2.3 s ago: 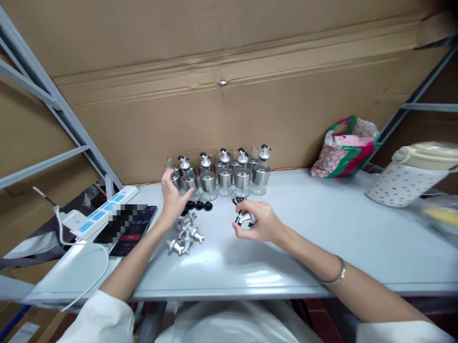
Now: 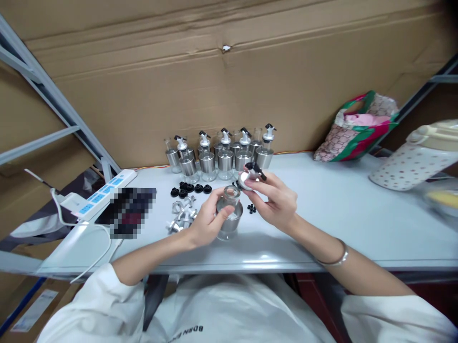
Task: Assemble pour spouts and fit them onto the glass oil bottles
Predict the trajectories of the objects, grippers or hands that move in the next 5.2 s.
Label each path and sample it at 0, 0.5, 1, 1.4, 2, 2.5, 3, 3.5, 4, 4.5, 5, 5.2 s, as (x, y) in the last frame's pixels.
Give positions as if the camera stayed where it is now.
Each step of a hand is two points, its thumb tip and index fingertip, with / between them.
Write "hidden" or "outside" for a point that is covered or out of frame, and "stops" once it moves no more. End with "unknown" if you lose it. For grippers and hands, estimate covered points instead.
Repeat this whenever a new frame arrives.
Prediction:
glass oil bottle with steel sleeve: (229, 215) (231, 222) (231, 222) (231, 227) (232, 228) (168, 155) (172, 167) stops
silver pour spout with black lever and stopper: (248, 176) (236, 183) (236, 187) (235, 193) (236, 195) (153, 125) (162, 145) (166, 144) stops
silver spout body: hidden hidden hidden hidden hidden hidden hidden hidden hidden (222, 196) (225, 208) (225, 208)
left hand: (230, 207)/(232, 192) (240, 214)/(229, 175) (240, 215)/(233, 186) (239, 217)/(232, 194) (237, 218)/(236, 200) (165, 139)/(153, 132) (170, 152)/(161, 149) (172, 156)/(163, 148) (187, 197)/(191, 198) (213, 197)/(216, 198) (226, 209)/(222, 208) (226, 209)/(225, 208)
right hand: (248, 190)/(243, 183) (242, 202)/(235, 181) (245, 205)/(231, 194) (243, 211)/(231, 198) (245, 226)/(232, 202) (247, 208)/(245, 186) (241, 212)/(236, 198) (239, 204)/(230, 197) (244, 196)/(235, 191) (238, 194)/(229, 192) (232, 203)/(226, 197) (232, 202)/(227, 199)

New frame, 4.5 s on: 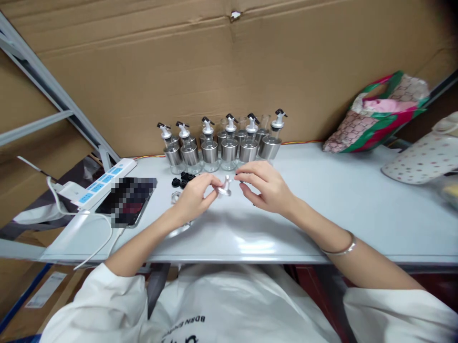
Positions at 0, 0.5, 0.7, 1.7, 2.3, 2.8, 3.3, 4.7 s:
silver spout body: (225, 187) (229, 199) (228, 199) (231, 196) stops
tiny black spout plug: hidden hidden hidden hidden (254, 197) (252, 197) (245, 194) (237, 189)
left hand: (216, 188)/(218, 188) (230, 200)/(225, 200) (229, 201)/(228, 199) (234, 211)/(236, 199) stops
right hand: (243, 185)/(234, 183) (236, 194)/(230, 188) (236, 193)/(230, 190) (237, 188)/(232, 190) (253, 193)/(253, 199) (254, 193)/(253, 199) (248, 189)/(245, 193) (238, 194)/(238, 188)

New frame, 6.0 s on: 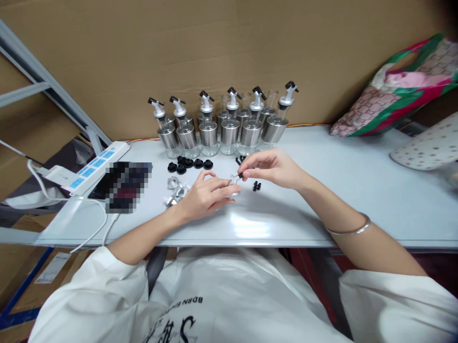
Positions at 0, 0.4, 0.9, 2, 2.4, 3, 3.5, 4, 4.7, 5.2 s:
silver spout body: (233, 182) (234, 186) (235, 186) (242, 170) (242, 172) (242, 175) (241, 178) (239, 184) (236, 179) (235, 171)
black ribbed rubber stopper: (172, 168) (172, 168) (172, 168) (175, 164) (175, 163) (190, 162) (228, 183) (229, 184) (221, 173) (221, 174)
left hand: (233, 200)/(239, 189) (233, 200)/(241, 192) (231, 201)/(241, 193) (181, 153)/(184, 146) (175, 160)/(178, 160) (194, 157)/(195, 160) (220, 182)/(220, 186) (226, 189)/(225, 177) (217, 178)/(220, 170) (219, 181)/(218, 174)
right hand: (241, 176)/(238, 174) (242, 180)/(229, 181) (242, 182)/(232, 183) (240, 167)/(242, 166) (240, 170)/(242, 167) (237, 170)/(242, 169) (234, 183)/(230, 178) (237, 182)/(233, 185) (234, 174)/(235, 176) (236, 168)/(233, 167)

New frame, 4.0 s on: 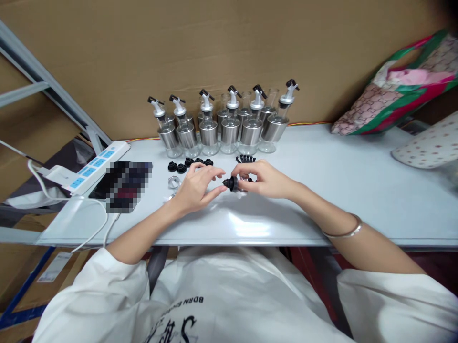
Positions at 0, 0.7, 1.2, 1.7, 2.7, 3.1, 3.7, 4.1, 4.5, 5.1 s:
silver spout body: (240, 183) (237, 178) (235, 170) (234, 173) (233, 180) (232, 180) (232, 179) (230, 175) (229, 177) (229, 172)
black ribbed rubber stopper: (230, 183) (222, 172) (221, 174) (223, 175) (223, 180) (222, 182) (223, 181) (224, 177) (224, 180) (227, 179)
left hand: (227, 188)/(225, 177) (218, 177)/(220, 169) (219, 180)/(219, 173) (222, 182)/(222, 173) (224, 187)/(225, 180) (224, 189)/(224, 183) (224, 188)/(223, 183) (222, 183)/(224, 176) (229, 189)/(222, 182) (226, 187)/(228, 168)
right hand: (237, 181)/(233, 184) (235, 173)/(236, 175) (236, 167)/(233, 166) (233, 176)/(232, 173) (231, 185)/(234, 182) (233, 184)/(233, 184) (230, 181)/(228, 180) (232, 176)/(221, 177) (227, 187)/(218, 177) (230, 185)/(221, 176)

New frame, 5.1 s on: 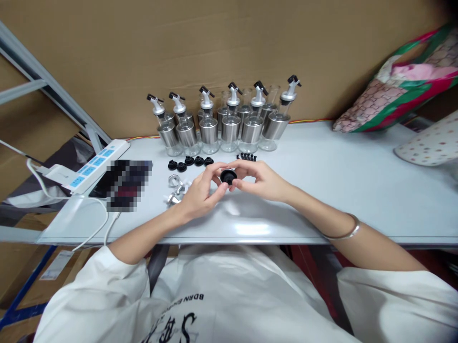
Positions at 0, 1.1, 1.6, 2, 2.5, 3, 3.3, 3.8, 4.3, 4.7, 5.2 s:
silver spout body: (229, 171) (227, 176) (227, 176) (227, 176) (227, 182) (227, 181) (227, 181) (228, 180) (227, 182) (227, 176) (226, 174)
black ribbed rubber stopper: (228, 177) (227, 183) (226, 182) (226, 182) (227, 189) (228, 190) (227, 188) (227, 186) (227, 188) (227, 186) (226, 185)
left hand: (226, 185)/(228, 166) (226, 191)/(227, 169) (227, 189)/(225, 169) (225, 190)/(226, 170) (223, 197)/(226, 175) (224, 198)/(227, 181) (224, 197)/(224, 176) (225, 193)/(225, 173) (224, 195)/(222, 181) (226, 193)/(223, 179) (226, 190)/(227, 177)
right hand: (230, 183)/(221, 174) (232, 189)/(220, 182) (230, 188)/(221, 183) (231, 188)/(221, 182) (234, 193)/(224, 187) (234, 196)/(230, 193) (233, 195)/(228, 189) (234, 192)/(226, 185) (235, 195)/(233, 187) (234, 192)/(234, 181) (230, 192)/(235, 181)

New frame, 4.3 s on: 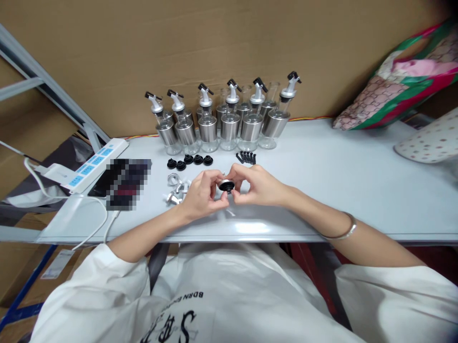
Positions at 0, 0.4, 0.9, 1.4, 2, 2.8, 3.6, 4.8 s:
black spout lever: (255, 157) (255, 157) (255, 157) (255, 158) (254, 158) (246, 167) (231, 166) (232, 170)
left hand: (224, 193)/(222, 179) (226, 192)/(223, 177) (225, 188)/(227, 176) (232, 191)/(235, 176) (235, 197)/(238, 184) (229, 193)/(234, 183) (234, 196)/(235, 183) (234, 196)/(236, 183)
right hand: (235, 193)/(232, 185) (233, 191)/(234, 179) (229, 191)/(234, 179) (237, 174)/(241, 175) (255, 160)/(256, 161) (248, 169)/(248, 169) (234, 170)/(243, 169) (235, 174)/(241, 175)

